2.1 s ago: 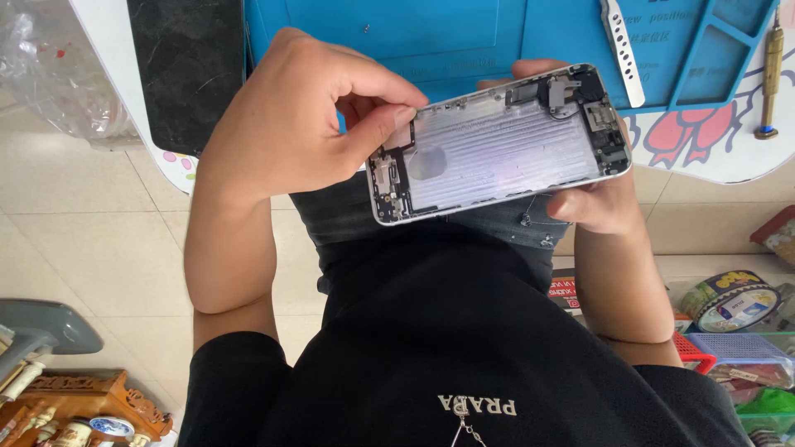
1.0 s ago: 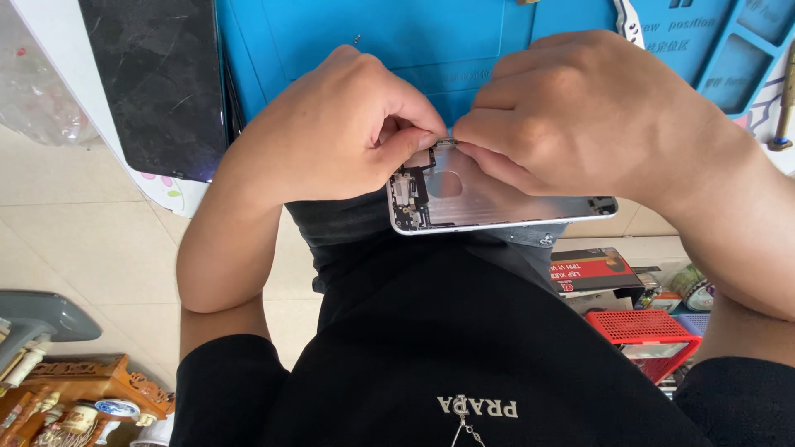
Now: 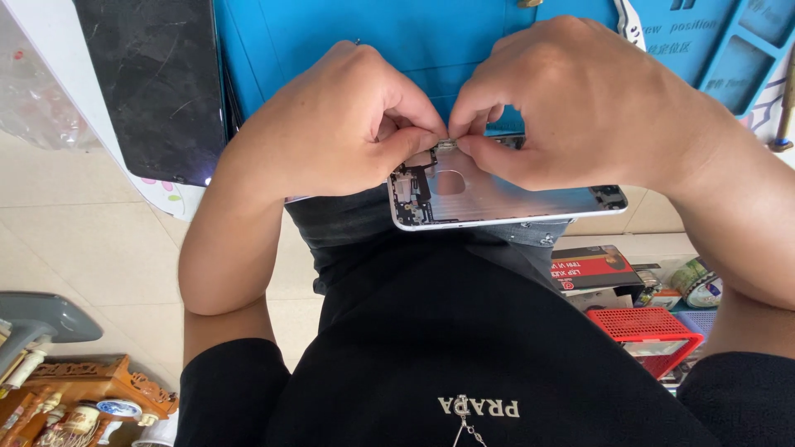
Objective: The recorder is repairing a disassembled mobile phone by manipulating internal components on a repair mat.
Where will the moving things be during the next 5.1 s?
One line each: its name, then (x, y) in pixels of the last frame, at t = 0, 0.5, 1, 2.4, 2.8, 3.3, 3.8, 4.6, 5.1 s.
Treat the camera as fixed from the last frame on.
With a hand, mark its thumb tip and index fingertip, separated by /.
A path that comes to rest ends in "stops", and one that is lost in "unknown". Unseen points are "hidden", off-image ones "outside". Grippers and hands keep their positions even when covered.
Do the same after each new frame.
right hand: (475, 149)/(468, 138) (473, 152)/(471, 142) (474, 150)/(473, 143) (475, 145)/(471, 137) (479, 140)/(469, 134) (480, 140)/(473, 130) (463, 143)/(474, 134) (454, 136)/(467, 127) (458, 135)/(468, 127)

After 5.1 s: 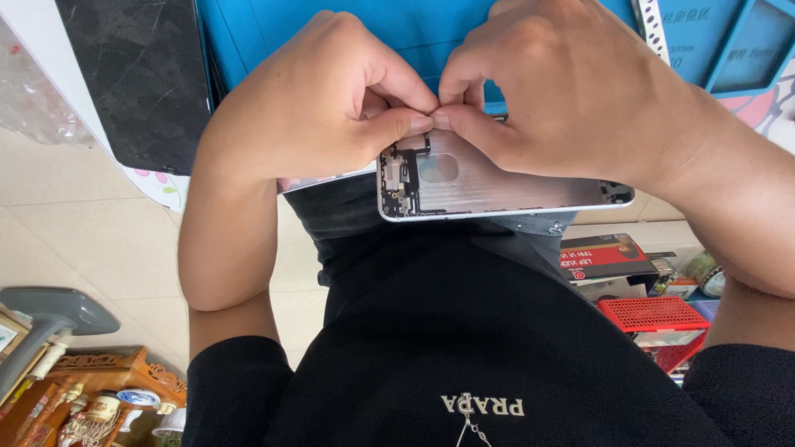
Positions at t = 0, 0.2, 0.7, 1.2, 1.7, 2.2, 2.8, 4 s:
open silver phone housing: (502, 173) (504, 169) (508, 165) (507, 167) (506, 180) (445, 180) (454, 171) (449, 163)
left hand: (424, 127)/(438, 116) (418, 117)/(431, 109) (416, 118)/(433, 112) (419, 123)/(433, 113) (411, 142)/(432, 136) (358, 162)/(376, 154) (370, 150)/(392, 138) (370, 147)/(387, 137)
right hand: (451, 121)/(462, 112) (451, 119)/(462, 109) (480, 121)/(472, 118) (481, 119)/(470, 113) outside outside outside outside

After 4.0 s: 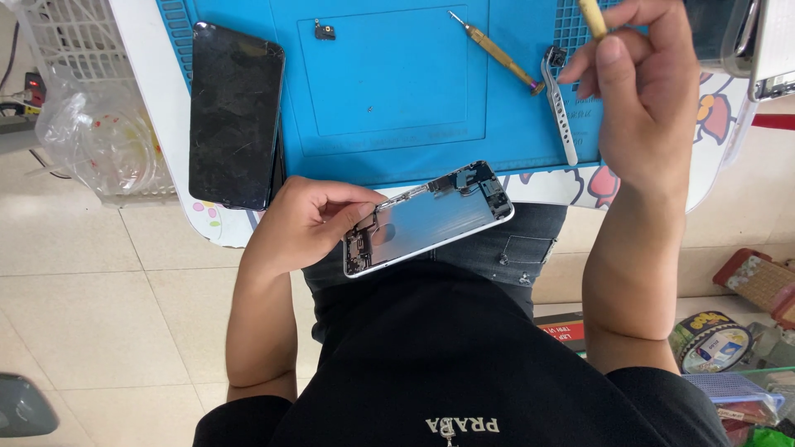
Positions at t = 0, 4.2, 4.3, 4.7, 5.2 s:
gold precision screwdriver: (593, 16) hidden hidden hidden (436, 112)
right hand: (613, 39)/(608, 31) (481, 29)/(489, 4) unknown

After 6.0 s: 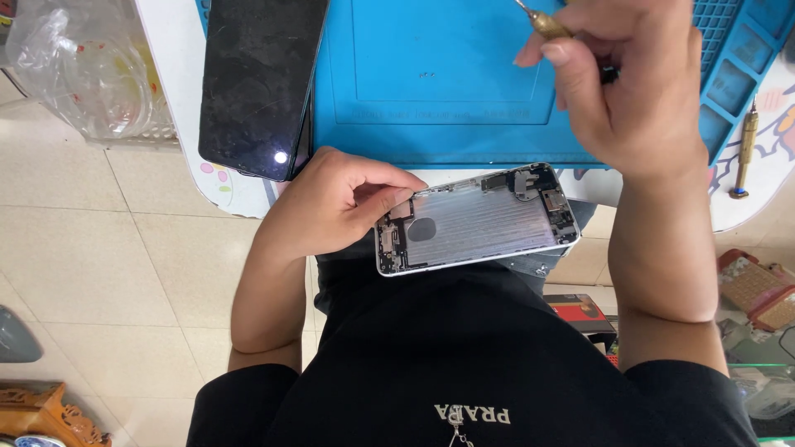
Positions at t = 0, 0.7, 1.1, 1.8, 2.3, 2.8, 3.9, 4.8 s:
gold precision screwdriver: (574, 45) (577, 42) (531, 53) (523, 55) (543, 75) stops
right hand: (545, 43)/(565, 17) (535, 46)/(520, 43) (503, 53)/(496, 54) (493, 59)/(491, 55) (509, 64)/(508, 53) (495, 72)/(503, 64) stops

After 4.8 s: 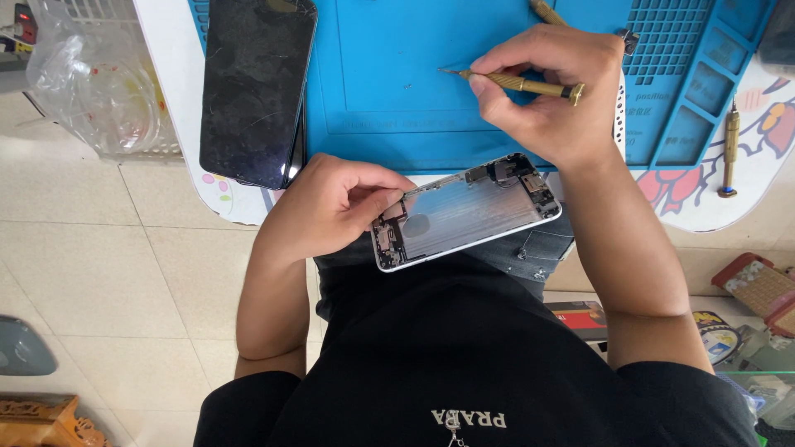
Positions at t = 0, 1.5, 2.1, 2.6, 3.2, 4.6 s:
open silver phone housing: (465, 212) (481, 191) (499, 150) stops
gold precision screwdriver: (520, 84) (607, 173) (508, 197) (508, 194) stops
left hand: (396, 195)/(413, 187) (407, 180)/(423, 169) (420, 157)/(430, 140) stops
right hand: (482, 80)/(485, 73) (586, 169)/(595, 149) (490, 180)/(494, 175) (485, 174)/(491, 176) (484, 174)/(493, 172) (482, 170)/(488, 168)

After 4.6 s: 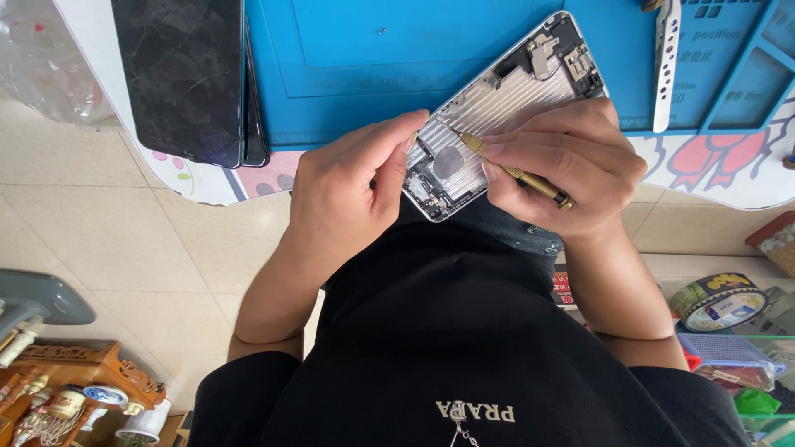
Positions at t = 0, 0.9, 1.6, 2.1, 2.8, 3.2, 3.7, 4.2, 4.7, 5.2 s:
open silver phone housing: (504, 117) (507, 121) (500, 124) (498, 126) (485, 129) (487, 130) (474, 147) (447, 131) stops
gold precision screwdriver: (514, 171) (505, 180) (495, 183) (484, 181) (453, 198) (480, 176) (648, 146) (611, 164) (632, 152) (655, 139)
left hand: (410, 138)/(421, 112) (407, 136)/(421, 111) (403, 145)/(412, 117) (399, 141)/(408, 118) (391, 142)/(402, 125) (389, 140)/(402, 122) (380, 146)/(391, 129) (351, 143)/(356, 122) stops
right hand: (485, 147)/(493, 145) (477, 174)/(483, 159) (468, 178)/(489, 170) (458, 173)/(471, 149) (435, 195)/(429, 193) (469, 184)/(477, 184) (626, 158)/(632, 140) (604, 154)/(620, 133) (609, 157)/(570, 106) (591, 172)/(642, 124)

